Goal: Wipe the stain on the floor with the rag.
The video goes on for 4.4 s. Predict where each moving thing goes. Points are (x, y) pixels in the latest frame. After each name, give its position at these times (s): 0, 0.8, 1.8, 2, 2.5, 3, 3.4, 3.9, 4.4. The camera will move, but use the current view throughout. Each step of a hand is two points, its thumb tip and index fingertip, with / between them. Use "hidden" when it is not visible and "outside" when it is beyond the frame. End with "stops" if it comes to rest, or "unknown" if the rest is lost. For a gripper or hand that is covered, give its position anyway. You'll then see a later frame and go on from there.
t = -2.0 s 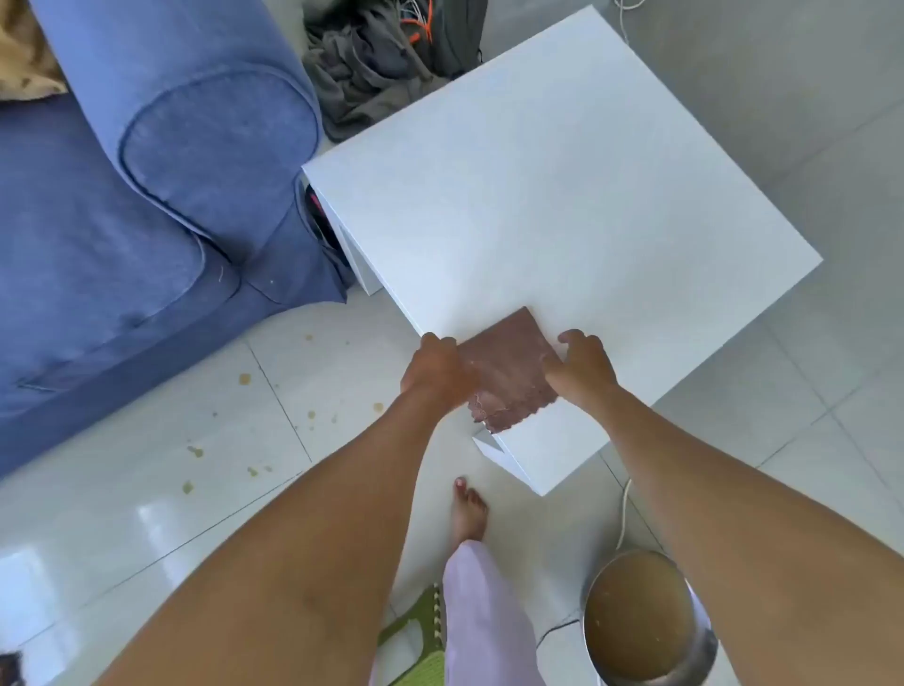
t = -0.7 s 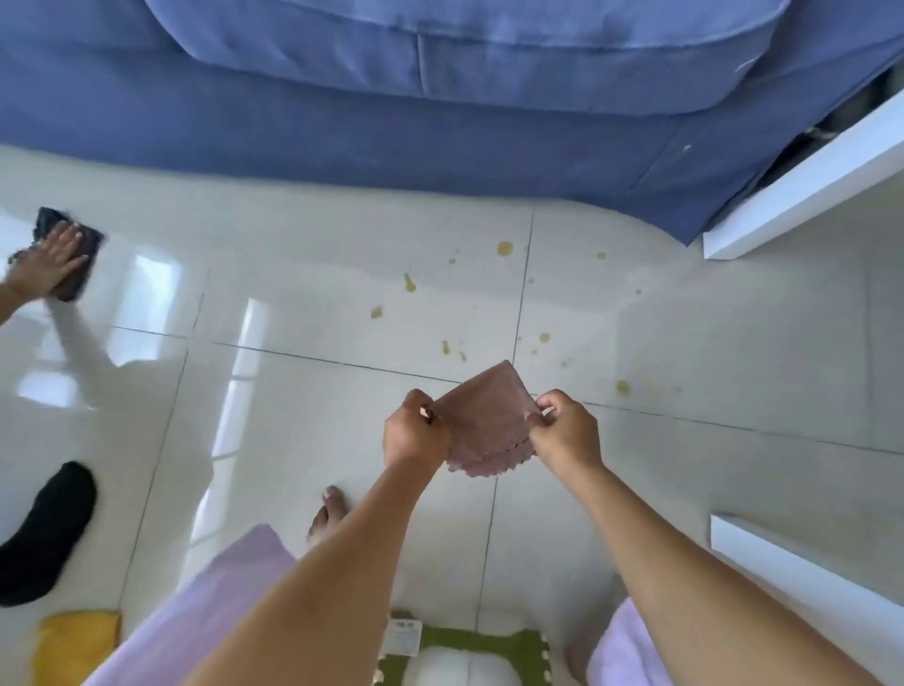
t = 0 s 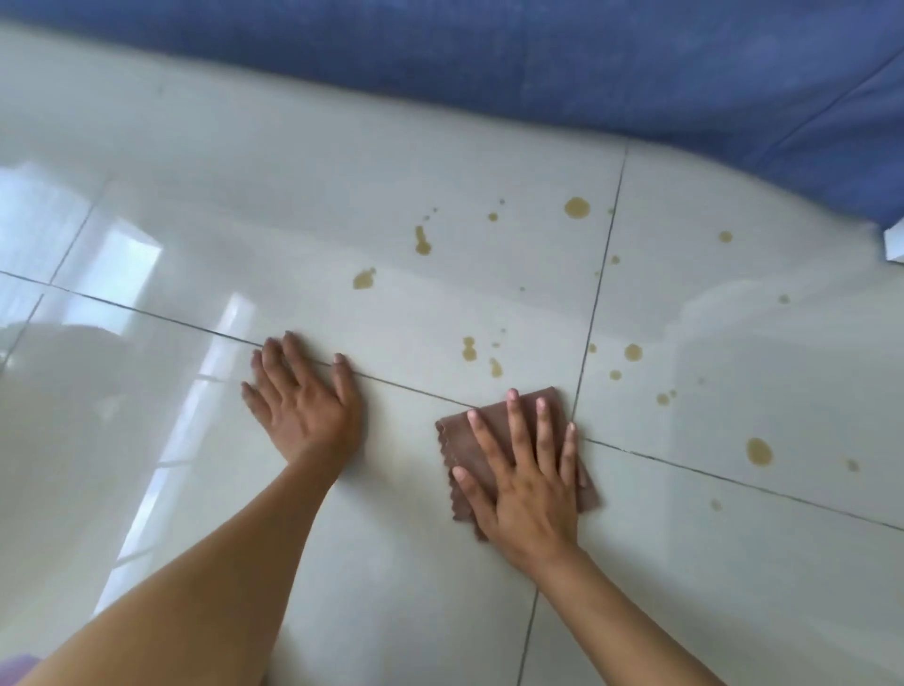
brown rag: (514, 461) (430, 220) (471, 306) (546, 233) (386, 271) (550, 274) (526, 427) (871, 507) (739, 271)
left hand: (333, 360)/(284, 338) (336, 356)/(283, 329) (332, 356)/(281, 328) (331, 356)/(281, 330) (328, 356)/(283, 329) (329, 356)/(282, 330) (373, 371)/(331, 337) (526, 378)/(504, 327) (527, 378)/(505, 327)
right hand: (462, 471)/(478, 412) (392, 210)/(389, 181) (436, 336)/(419, 288) (500, 234)/(510, 191) (344, 293)/(335, 252) (504, 260)/(525, 225) (477, 436)/(487, 385) (831, 469)/(861, 443) (721, 232)/(730, 216)

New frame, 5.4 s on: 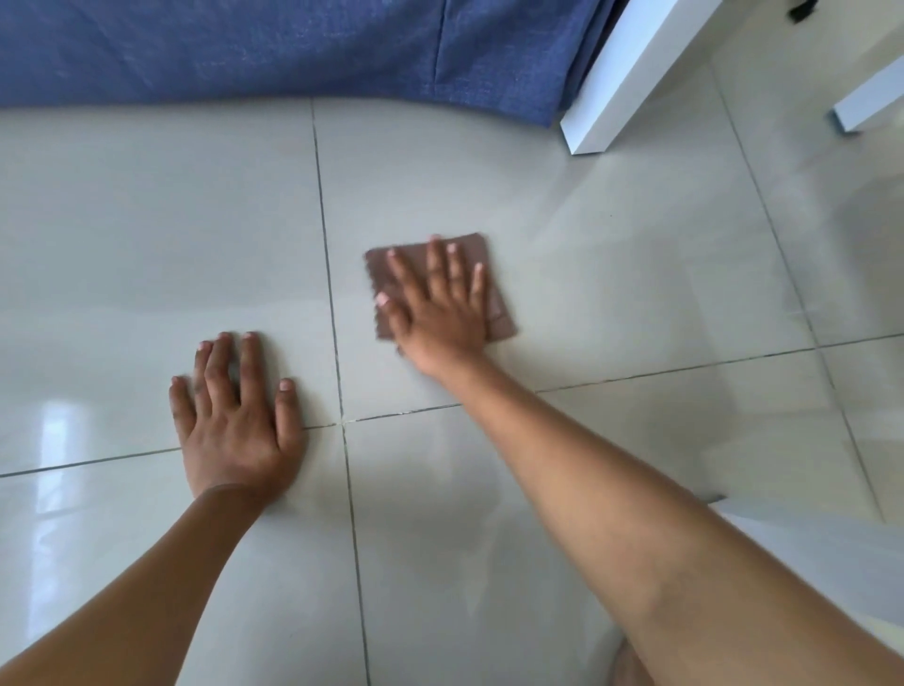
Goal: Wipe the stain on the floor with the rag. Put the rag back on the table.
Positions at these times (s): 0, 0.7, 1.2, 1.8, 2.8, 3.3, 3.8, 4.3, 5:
brown rag: (439, 291) (521, 341) (288, 570) (299, 641) hidden hidden hidden hidden hidden
left hand: (279, 384)/(242, 337) (274, 406)/(239, 353) (193, 595)/(161, 530) (188, 655)/(208, 601) unknown
right hand: (386, 299)/(395, 254) (475, 317)/(506, 285) (220, 607)/(233, 528) (346, 558)/(334, 533) unknown

